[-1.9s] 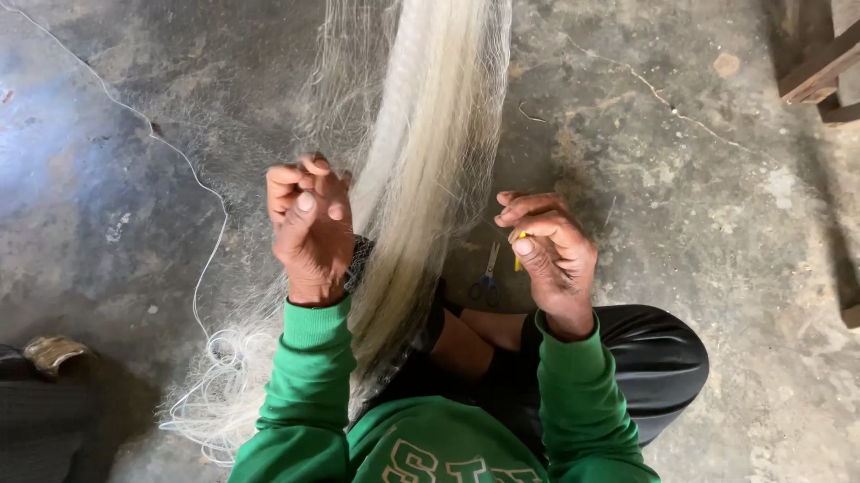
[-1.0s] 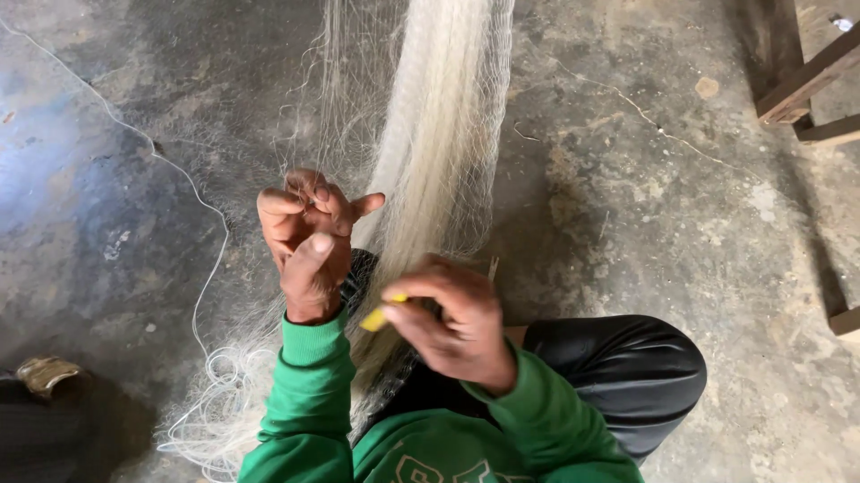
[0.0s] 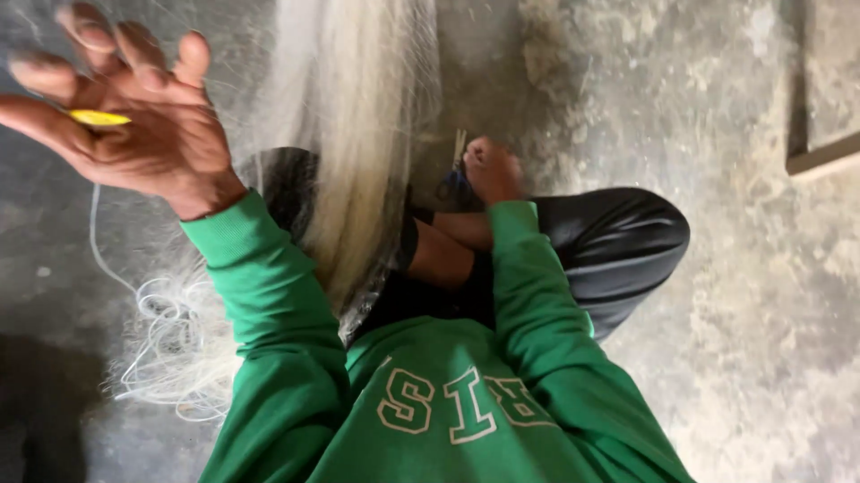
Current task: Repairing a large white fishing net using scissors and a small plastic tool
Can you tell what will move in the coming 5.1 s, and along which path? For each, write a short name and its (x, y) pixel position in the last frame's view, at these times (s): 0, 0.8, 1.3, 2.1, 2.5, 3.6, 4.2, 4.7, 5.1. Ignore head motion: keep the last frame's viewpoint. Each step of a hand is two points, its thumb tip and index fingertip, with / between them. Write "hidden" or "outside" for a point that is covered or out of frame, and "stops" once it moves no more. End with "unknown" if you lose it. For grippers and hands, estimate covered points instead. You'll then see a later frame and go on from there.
yellow plastic netting needle: (91, 118) (125, 89) (140, 86) (137, 96) stops
blue-handled scissors: (457, 169) (426, 148) (363, 105) hidden hidden hidden hidden hidden hidden
large white fishing net: (356, 141) (300, 46) (304, 64) (272, 49) (259, 51) (251, 61) (247, 60) (239, 20) (238, 15)
left hand: outside/(35, 74) (53, 70)/(87, 51) (73, 66)/(96, 44) (72, 78)/(97, 66) (72, 78)/(101, 67) (67, 86)/(118, 66) stops
right hand: (468, 155)/(471, 159) (464, 181)/(470, 173) (509, 139)/(493, 136) (307, 113)/(287, 127) (276, 97)/(268, 98) (257, 65)/(259, 68) (261, 90)/(257, 102) (245, 74)/(245, 86) (241, 77)/(242, 84)

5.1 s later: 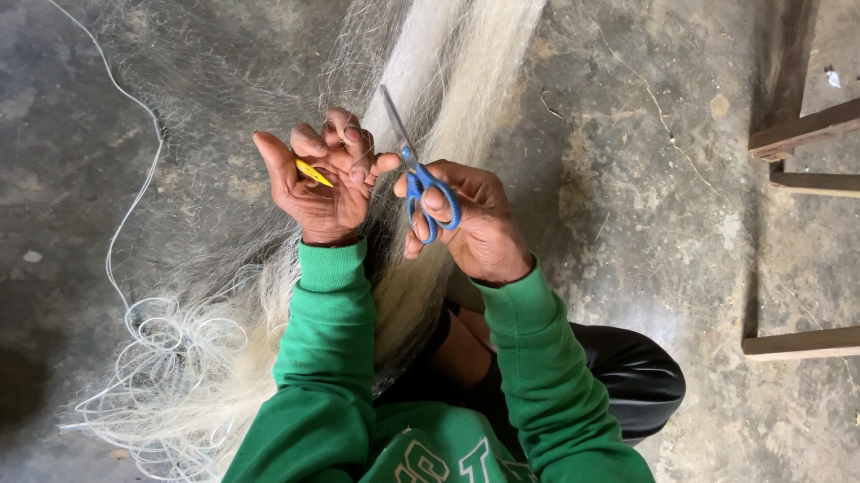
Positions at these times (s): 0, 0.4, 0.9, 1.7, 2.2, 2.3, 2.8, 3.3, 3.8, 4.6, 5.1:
yellow plastic netting needle: (310, 172) (296, 162) (220, 222) (92, 248) (267, 226) (285, 230) (289, 237) (297, 233) (237, 206) (235, 212) (243, 210)
blue-handled scissors: (413, 168) (557, 249) (466, 362) (428, 246) (478, 269) (459, 269) (433, 241) (428, 224) (467, 265) (491, 246) (521, 120)
large white fishing net: (423, 141) (425, 183) (452, 247) (378, 203) (440, 173) (459, 172) (452, 168) (456, 162) (449, 138) (432, 157) (426, 171)
left hand: (259, 145)/(321, 153) (253, 138)/(302, 139) (151, 186)/(208, 195) (3, 180)/(33, 217) (206, 189)/(268, 194) (219, 188)/(286, 197) (210, 200)/(297, 213) (227, 204)/(308, 209) (169, 166)/(220, 169) (164, 171)/(219, 178) (183, 168)/(231, 179)
right hand: (424, 192)/(411, 192) (573, 299)/(526, 246) (461, 385)/(455, 364) (424, 308)/(397, 230) (491, 324)/(472, 267) (486, 326)/(432, 285) (455, 284)/(412, 262) (443, 260)/(406, 243) (505, 316)/(432, 281) (524, 303)/(460, 253) (543, 184)/(491, 127)

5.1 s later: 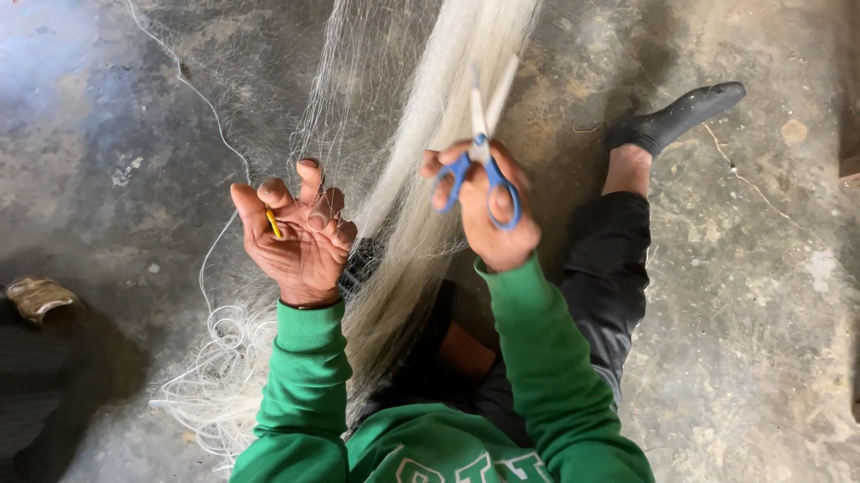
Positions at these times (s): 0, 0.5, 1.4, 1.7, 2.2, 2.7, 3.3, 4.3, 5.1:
yellow plastic netting needle: (273, 221) (255, 221) (371, 221) (469, 207) (479, 209) (312, 196) (322, 201) hidden hidden
blue-handled scissors: (480, 149) (499, 198) (586, 198) (532, 236) (535, 239) hidden hidden hidden hidden
large white fishing net: (417, 195) (415, 201) (479, 181) (542, 128) (533, 121) (400, 152) (428, 145) (489, 144) (480, 163)
left hand: (239, 193)/(260, 196) (217, 191)/(246, 195) (331, 187)/(385, 198) (439, 186)/(504, 190) (456, 186)/(518, 191) (278, 169)/(321, 167) (269, 182)/(332, 167) (370, 174)/(378, 153) (402, 139)/(385, 128)
right hand: (499, 199)/(461, 156) (526, 247)/(489, 206) (572, 204)/(568, 202) (525, 248)/(535, 238) (529, 254)/(535, 243) (506, 208)/(504, 200) (325, 218)/(316, 177) (474, 191)/(477, 209) (481, 219)/(489, 242)

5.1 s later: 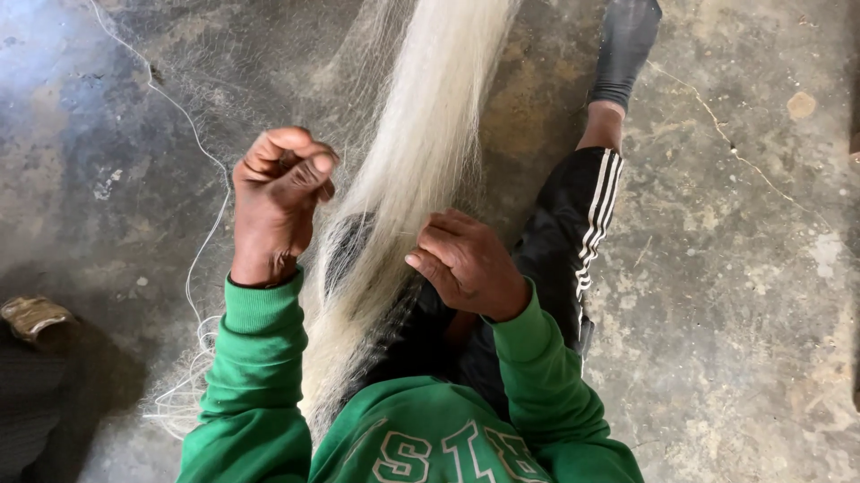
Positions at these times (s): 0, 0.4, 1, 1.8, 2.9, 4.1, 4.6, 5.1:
yellow plastic netting needle: hidden hidden hidden (501, 244) (451, 200) (452, 204) (730, 178) (451, 227)
large white fishing net: (410, 181) (415, 181) (415, 183) (409, 195) (438, 173) (407, 187) (405, 196) (411, 181)
left hand: (326, 157)/(307, 147) (296, 155)/(286, 156) (355, 182)/(327, 167) (358, 213)/(335, 198) (439, 246)/(413, 228) (370, 232)/(368, 240) (361, 218)/(347, 219) (405, 225)/(373, 206)
right hand: (407, 245)/(424, 265) (405, 252)/(423, 269) (395, 263)/(418, 273) (525, 235)/(506, 241) (461, 194)/(428, 167) (419, 208)/(416, 200) (714, 154)/(694, 162) (417, 215)/(415, 214)

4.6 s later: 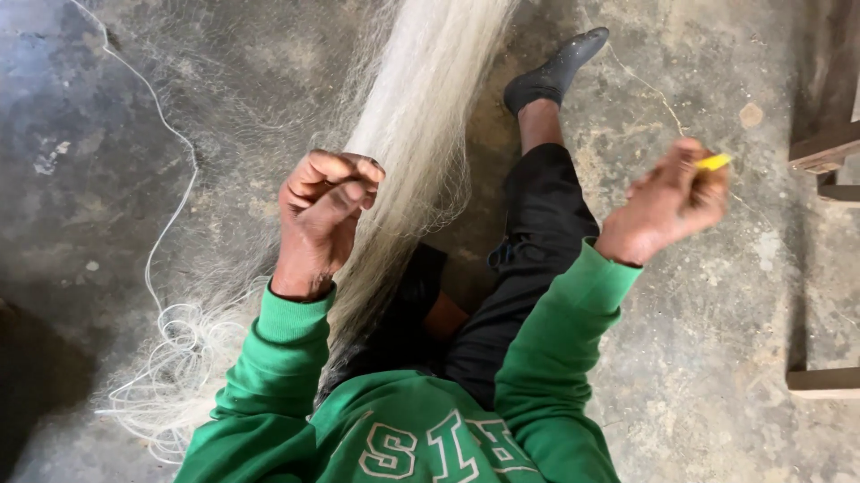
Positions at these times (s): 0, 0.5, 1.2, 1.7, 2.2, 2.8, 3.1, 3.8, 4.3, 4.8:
yellow plastic netting needle: (711, 162) (456, 198) (452, 198) (492, 194) (526, 215) (533, 216) (536, 218) (602, 270) (447, 204) (440, 202)
large white fishing net: (407, 168) (416, 151) (430, 149) (423, 165) (424, 165) (419, 166) (419, 167) (437, 167) (449, 138) (441, 138)
left hand: (361, 188)/(346, 189) (406, 197)/(374, 177) (409, 184)/(377, 172) (396, 178)/(349, 173) (388, 173)/(337, 173) (378, 172)/(329, 174) (375, 170)/(324, 173) (398, 187)/(348, 202) (407, 202)/(353, 215) (409, 201)/(356, 212)
right hand: (697, 140)/(679, 147) (422, 185)/(420, 184) (422, 183)/(418, 185) (472, 204)/(462, 191) (525, 219)/(506, 217) (535, 220)/(514, 218) (540, 221)/(518, 219) (585, 274)/(559, 265) (430, 190)/(423, 178) (429, 189)/(422, 183)

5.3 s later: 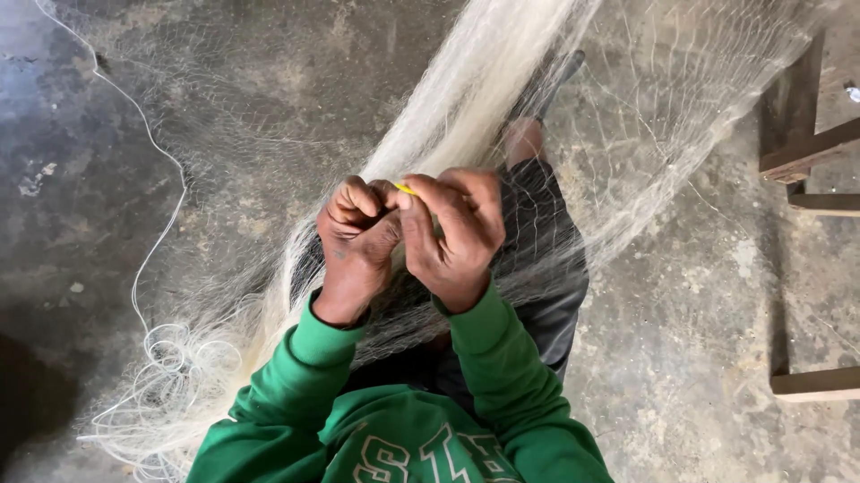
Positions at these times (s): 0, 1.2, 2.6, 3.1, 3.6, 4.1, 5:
yellow plastic netting needle: (406, 189) (410, 263) (384, 220) (402, 218) (390, 218) (405, 241) (446, 363)
large white fishing net: (437, 154) (423, 169) (414, 161) (413, 168) (416, 165) (409, 166) (413, 185)
left hand: (419, 212)/(372, 226) (402, 219)/(359, 219) (401, 222)/(358, 227) (371, 206)/(335, 202) (371, 208)/(341, 205) (381, 213)/(342, 209) (385, 226)/(347, 209)
right hand: (411, 191)/(406, 177) (397, 261)/(392, 249) (386, 214)/(377, 205) (412, 216)/(403, 214) (399, 216)/(394, 215) (414, 238)/(401, 202) (441, 368)/(414, 345)

